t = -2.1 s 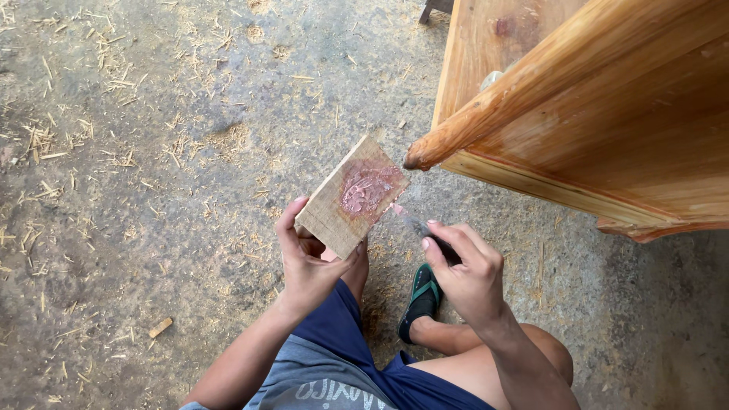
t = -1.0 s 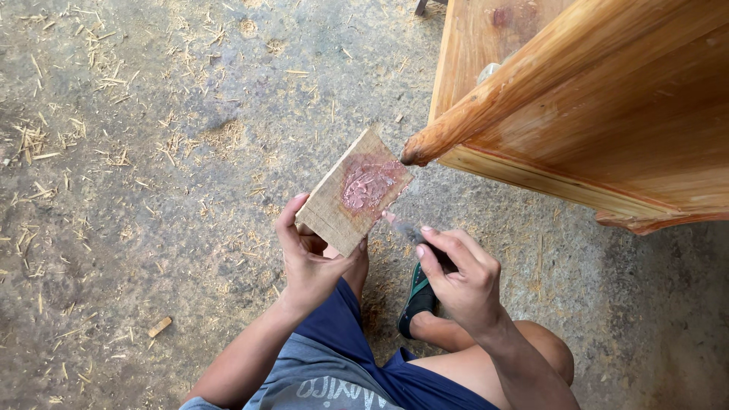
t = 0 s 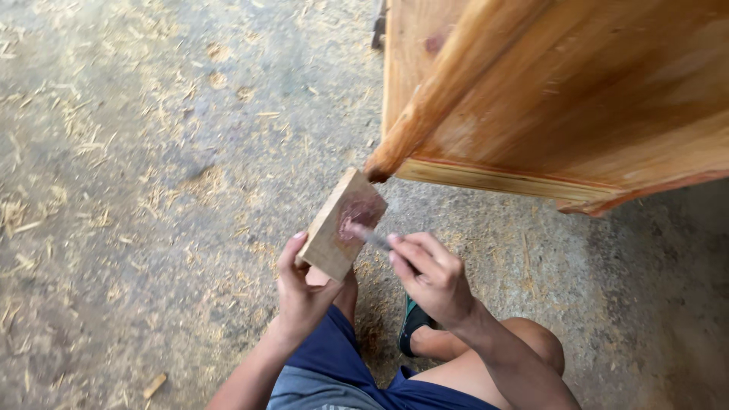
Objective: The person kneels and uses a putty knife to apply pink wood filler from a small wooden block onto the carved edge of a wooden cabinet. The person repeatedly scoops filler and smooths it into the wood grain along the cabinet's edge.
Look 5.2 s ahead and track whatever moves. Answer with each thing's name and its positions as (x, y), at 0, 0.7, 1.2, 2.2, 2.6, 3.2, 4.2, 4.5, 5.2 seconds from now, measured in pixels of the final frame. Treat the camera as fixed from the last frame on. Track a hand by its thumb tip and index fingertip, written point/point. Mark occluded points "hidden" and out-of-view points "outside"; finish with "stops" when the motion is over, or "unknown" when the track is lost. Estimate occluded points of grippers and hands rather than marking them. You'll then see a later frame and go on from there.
small wooden block with pink filler: (343, 223) (267, 217) (293, 187) (368, 22) (344, 36) (356, 48) (382, 41) stops
narrow metal putty knife: (385, 245) (412, 236) (429, 248) (416, 296) (419, 257) (414, 234) outside outside outside
left hand: (347, 270)/(300, 237) (241, 241)/(275, 250) (265, 215)/(306, 214) (337, 73)/(375, 79) (334, 80)/(333, 64) (370, 67)/(346, 74) (395, 61)/(359, 68) (395, 61)/(358, 65) (394, 59)/(355, 63)
right hand: (392, 254)/(391, 237) (418, 240)/(422, 232) (431, 254)/(435, 244) (419, 303)/(417, 296) (422, 260)/(420, 254) (415, 236)/(414, 229) outside outside outside

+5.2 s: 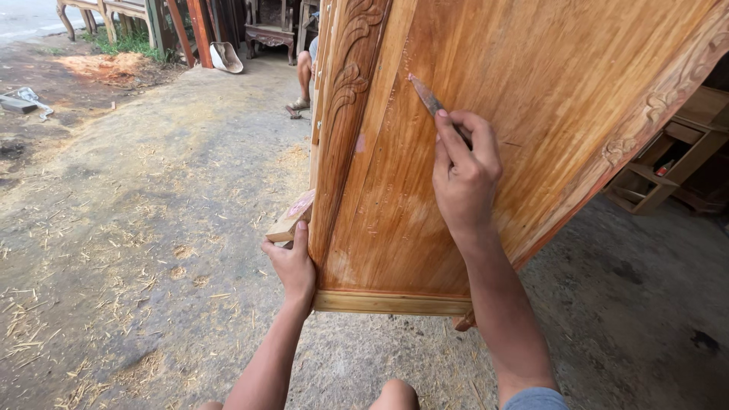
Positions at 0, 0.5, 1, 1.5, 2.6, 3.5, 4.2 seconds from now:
narrow metal putty knife: (439, 112) (454, 123) (451, 118) (467, 115) (448, 114) (452, 113) (482, 96)
right hand: (440, 130)/(438, 113) (441, 130)/(440, 111) (446, 128)/(442, 108) (455, 121)/(449, 103) (446, 128)/(436, 103) (464, 124)/(451, 107) (468, 96)/(453, 89)

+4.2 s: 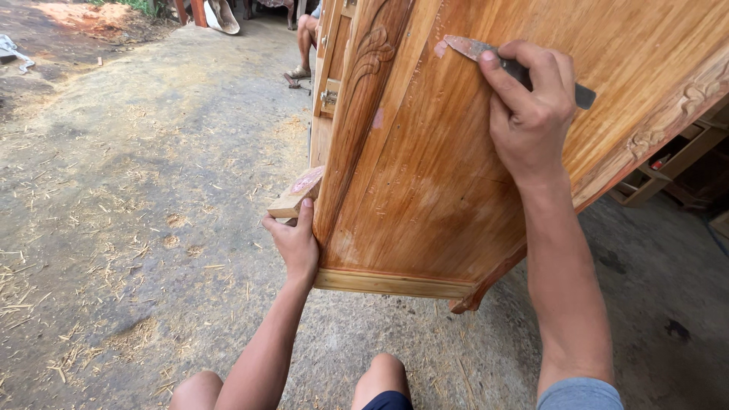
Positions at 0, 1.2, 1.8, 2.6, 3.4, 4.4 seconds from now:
narrow metal putty knife: (513, 69) (523, 61) (518, 65) (490, 80) (454, 114) (330, 371)
right hand: (497, 69)/(482, 59) (524, 65)/(498, 56) (521, 64)/(496, 57) (486, 76)/(479, 59) (468, 114)/(457, 108) (313, 368)/(317, 376)

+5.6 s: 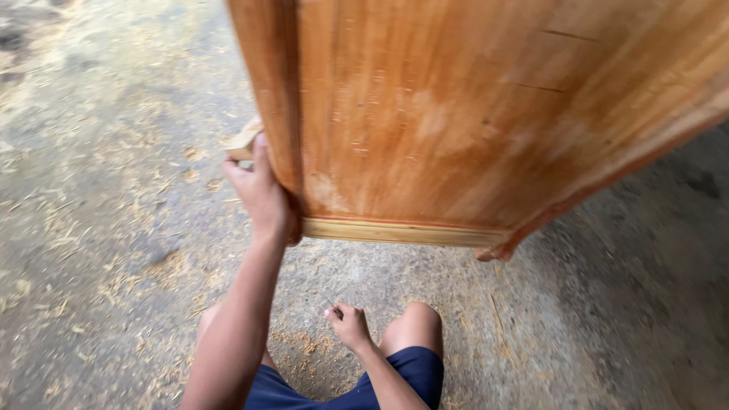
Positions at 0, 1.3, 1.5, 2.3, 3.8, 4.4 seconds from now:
small wooden block with pink filler: (244, 141) (233, 282) (231, 285) (237, 289) (272, 130) (272, 131)
narrow metal putty knife: (338, 312) (306, 308) (275, 299) (314, 338) (388, 186) (399, 199)
left hand: (255, 139)/(245, 142) (243, 314)/(197, 292) (245, 318)/(193, 296) (250, 315)/(209, 305) (277, 150)/(240, 146) (279, 151)/(239, 148)
right hand: (327, 310)/(333, 319) (304, 312)/(300, 299) (281, 309)/(273, 295) (319, 340)/(312, 324) (394, 192)/(392, 178) (391, 195)/(388, 189)

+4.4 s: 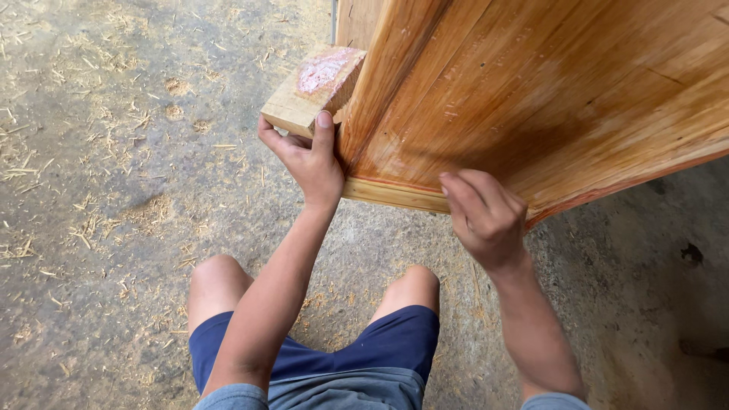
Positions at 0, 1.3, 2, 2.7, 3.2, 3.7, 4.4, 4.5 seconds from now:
narrow metal putty knife: (451, 184) (434, 170) (468, 162) (445, 173) (416, 180) stops
right hand: (441, 179)/(442, 173) (438, 179)/(439, 163) (452, 160)/(442, 158) (442, 181)/(451, 162) (409, 189)/(419, 171) stops

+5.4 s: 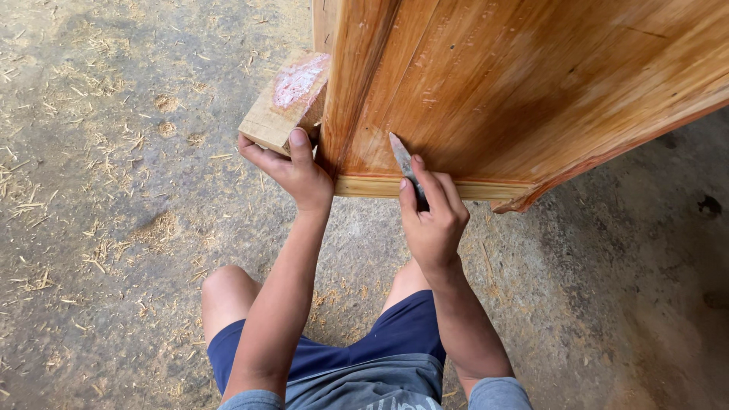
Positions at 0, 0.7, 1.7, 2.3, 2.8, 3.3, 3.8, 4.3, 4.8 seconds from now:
narrow metal putty knife: (410, 173) (429, 160) (383, 177) (382, 189) (370, 192) (376, 188) (403, 198) (399, 180) (398, 178)
right hand: (409, 181)/(416, 159) (429, 163)/(424, 149) (375, 189)/(387, 164) (377, 186)/(384, 161) (371, 183)/(375, 162) (372, 180)/(379, 158) (404, 194)/(409, 171) (389, 183)/(404, 163) (389, 183)/(405, 164)

